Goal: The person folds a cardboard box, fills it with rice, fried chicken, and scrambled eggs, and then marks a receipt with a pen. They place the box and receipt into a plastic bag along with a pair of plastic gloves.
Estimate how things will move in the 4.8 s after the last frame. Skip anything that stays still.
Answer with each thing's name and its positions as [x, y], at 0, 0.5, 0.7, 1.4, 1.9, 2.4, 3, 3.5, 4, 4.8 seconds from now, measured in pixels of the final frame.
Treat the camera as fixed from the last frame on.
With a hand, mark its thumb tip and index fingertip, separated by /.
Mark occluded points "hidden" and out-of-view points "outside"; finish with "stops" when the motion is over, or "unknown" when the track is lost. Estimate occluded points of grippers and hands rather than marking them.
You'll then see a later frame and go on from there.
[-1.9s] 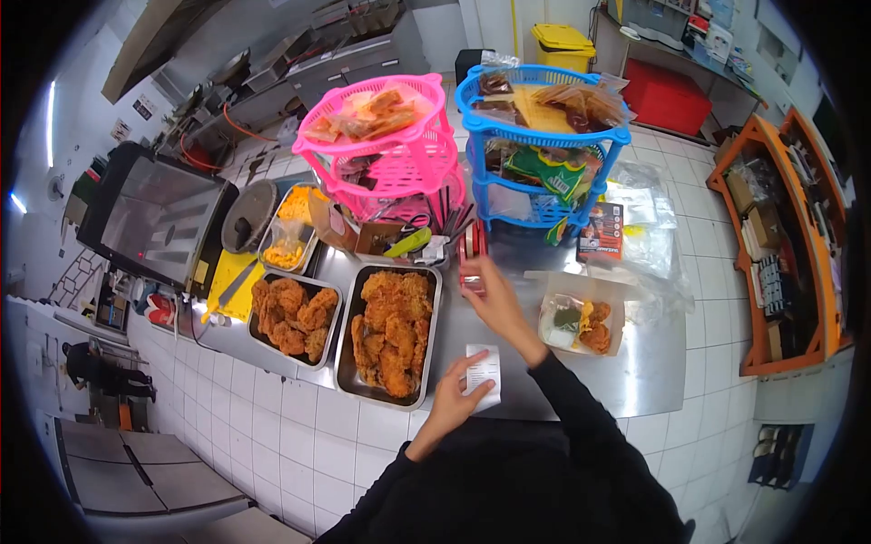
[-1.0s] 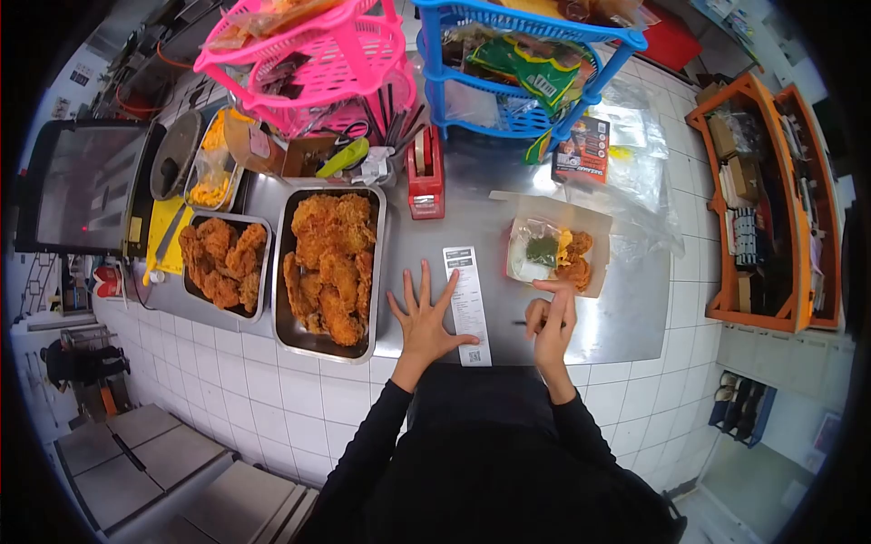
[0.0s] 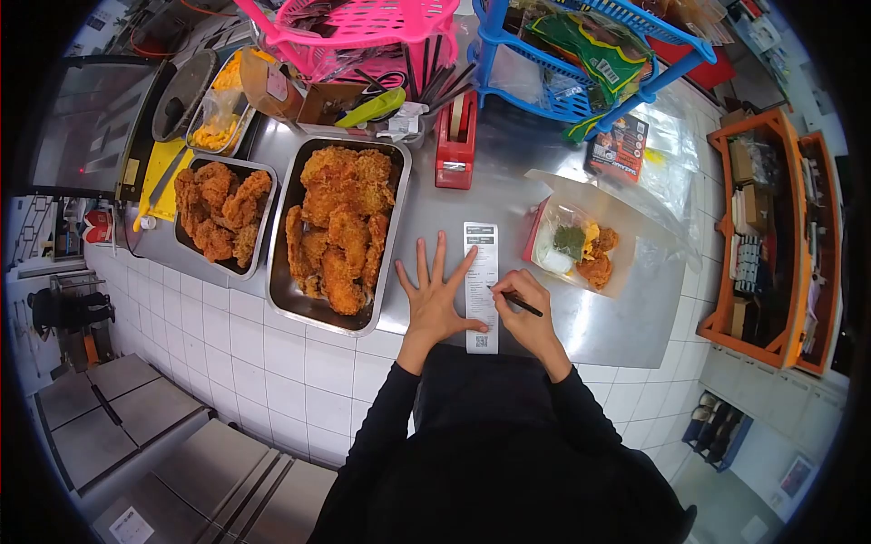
black pen: [517, 302] [520, 309] [518, 320] hidden hidden hidden [533, 190] stops
white and red cardboard meal box: [580, 242] [580, 242] [580, 242] [580, 242] [580, 242] [569, 239] [598, 265] [600, 269] [611, 279] [613, 280]
right hand: [499, 294]/[499, 290] [502, 305]/[502, 299] [503, 316]/[502, 310] [407, 135]/[423, 97] [421, 153]/[401, 122] [643, 269]/[647, 253] [633, 287]/[657, 263] [638, 290]/[669, 268] [652, 300]/[680, 277] [628, 312]/[644, 275]

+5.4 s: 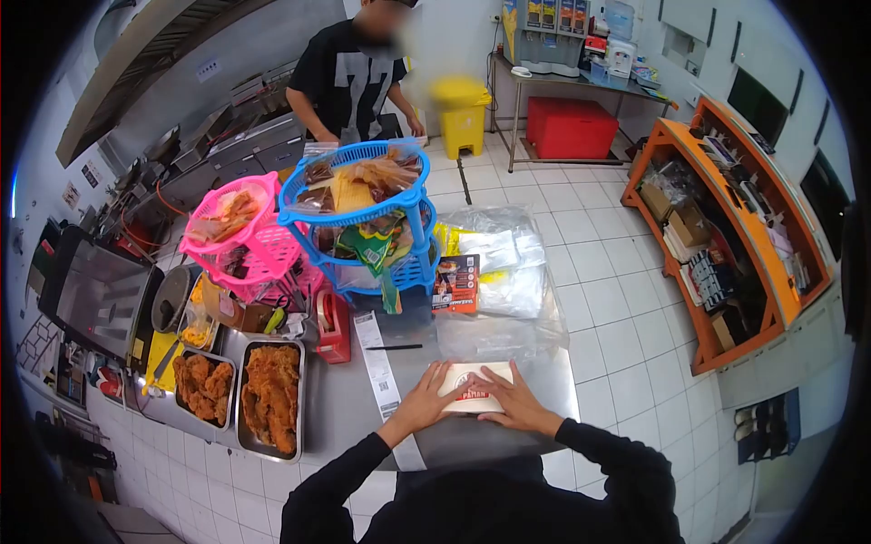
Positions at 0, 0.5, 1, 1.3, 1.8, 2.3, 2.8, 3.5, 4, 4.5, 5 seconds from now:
white and red cardboard meal box: [475, 388] [474, 392] [457, 399] stops
clear plastic carrier bag: [513, 292] [513, 292] [513, 292] [513, 292] [513, 292] [508, 292] [505, 299] [464, 399] [474, 403] [425, 376] [408, 382]
left hand: [457, 416]/[470, 382] [458, 418]/[470, 391] [460, 414]/[467, 389] [478, 403]/[488, 378] [480, 293]/[481, 278] [488, 307]/[485, 282] [473, 303]/[478, 287] [363, 388]/[380, 375] [363, 381]/[418, 375] [415, 364]/[418, 362] [381, 365]/[363, 371]
right hand: [483, 421]/[473, 387] [493, 420]/[474, 398] [524, 253]/[530, 240] [499, 290]/[497, 270] [500, 298]/[490, 274] [500, 289]/[498, 270] [507, 331]/[497, 314] [554, 320]/[548, 305] [612, 358]/[610, 347] [464, 387]/[493, 353] [445, 368]/[459, 341]

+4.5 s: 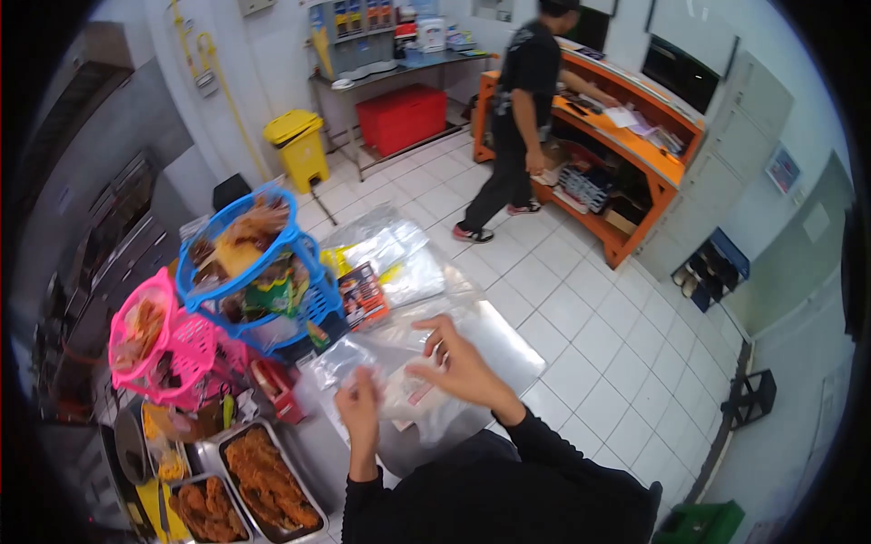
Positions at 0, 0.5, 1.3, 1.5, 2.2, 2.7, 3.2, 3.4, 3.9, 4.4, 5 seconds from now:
long white paper receipt: [332, 389] [332, 389] [332, 389] [332, 389] [332, 389] [332, 389] [332, 389] [332, 389] [332, 389] [344, 433] [337, 428]
white and red cardboard meal box: [415, 389] [415, 389] [415, 389] [415, 389] [452, 391] [339, 378] [369, 420] [378, 403] [406, 384] stops
clear plastic carrier bag: [381, 381] [360, 400] [348, 369] [349, 371] [350, 396] [373, 429] [327, 437] [333, 423] [364, 400] [236, 418] [236, 418]
left hand: [366, 373]/[368, 371] [340, 390]/[328, 405] [274, 421]/[263, 430] [292, 412]/[279, 403] [323, 414]/[303, 402] [319, 404]/[311, 396] [251, 437]/[276, 427] [247, 419]/[276, 404] [326, 421]/[326, 428] [365, 453]/[361, 455] [277, 469]/[280, 463]
right hand: [417, 364]/[424, 324] [394, 358]/[391, 328] [424, 287]/[448, 257] [389, 333]/[384, 296] [444, 419]/[436, 372] [353, 417]/[339, 360] [365, 444]/[329, 428] [382, 423]/[343, 409] [416, 409]/[403, 396] [342, 449]/[335, 424] [301, 407]/[293, 349]

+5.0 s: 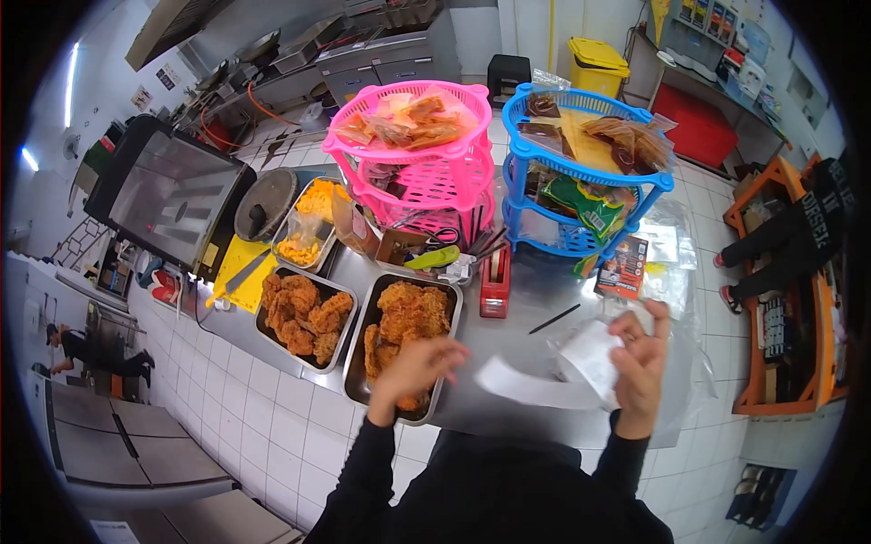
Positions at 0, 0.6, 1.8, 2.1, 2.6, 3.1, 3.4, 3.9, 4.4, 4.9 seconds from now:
long white paper receipt: [578, 381] [585, 339] [754, 507] hidden [783, 493] [786, 480] [755, 482] [764, 457] [783, 279] [687, 247]
left hand: [459, 359]/[462, 353] [415, 268]/[416, 275] [565, 307]/[563, 285] [604, 333]/[607, 307] [642, 361]/[657, 354] [673, 369]/[666, 323] [579, 355]/[566, 308] [549, 354]/[541, 300] [670, 270]/[664, 271] [648, 273]/[649, 263]
right hand: [608, 356]/[641, 299] [613, 364]/[654, 328] [654, 538]/[641, 522] [690, 536]/[688, 535] [670, 429]/[686, 397] [663, 418]/[692, 341] [649, 417]/[656, 376] [653, 373]/[659, 343] [707, 295]/[717, 283] [665, 288]/[672, 268]

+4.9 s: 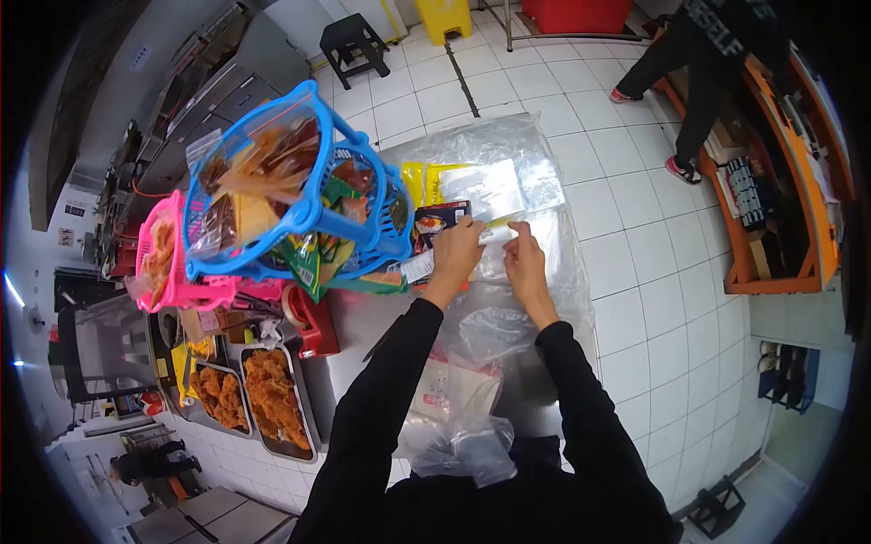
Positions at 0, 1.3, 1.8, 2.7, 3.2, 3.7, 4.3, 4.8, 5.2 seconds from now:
long white paper receipt: [419, 265] [473, 208] [472, 194] [506, 523] outside outside outside outside outside
yellow plastic wrapper: [427, 184] [427, 184] [500, 230] [561, 441] outside outside outside outside outside
stack of clear plastic gloves: [480, 189] [515, 187] [529, 178] [531, 193] stops
left hand: [481, 243]/[480, 229] [492, 219]/[482, 214] [498, 204]/[482, 202] [533, 534]/[560, 532] outside outside outside outside outside
right hand: [513, 253]/[512, 226] [510, 235]/[533, 205] [532, 219]/[550, 187] [567, 445]/[596, 406] outside outside outside outside outside

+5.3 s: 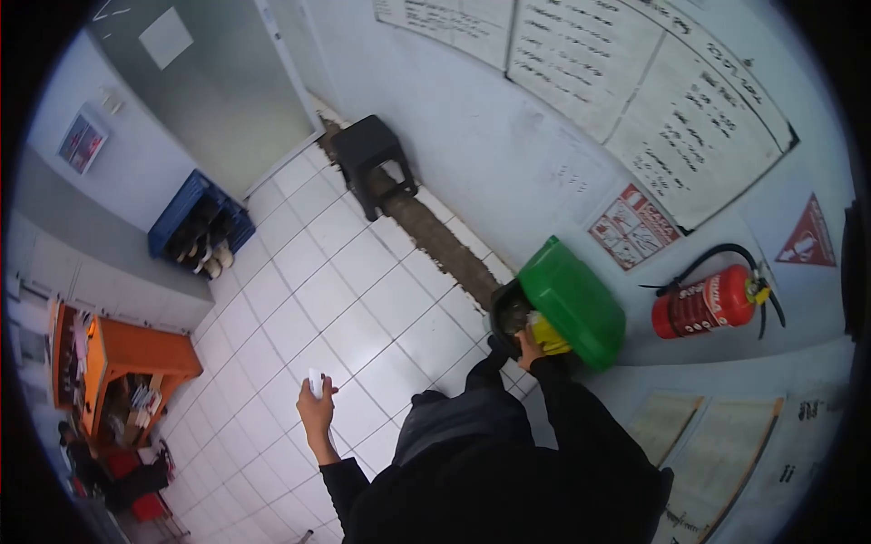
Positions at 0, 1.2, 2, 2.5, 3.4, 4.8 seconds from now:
long white paper receipt: [316, 384] [195, 492] [160, 532] [131, 503] [108, 455] [104, 431]
left hand: [328, 377]/[323, 379] [179, 489]/[181, 478] outside [133, 522]/[135, 521] [103, 459]/[104, 459] [104, 426]/[104, 427]
right hand: [519, 359]/[517, 335] [215, 414]/[211, 411] [155, 511]/[155, 513] [127, 485]/[126, 484] [109, 445]/[110, 443] [122, 423]/[121, 424]

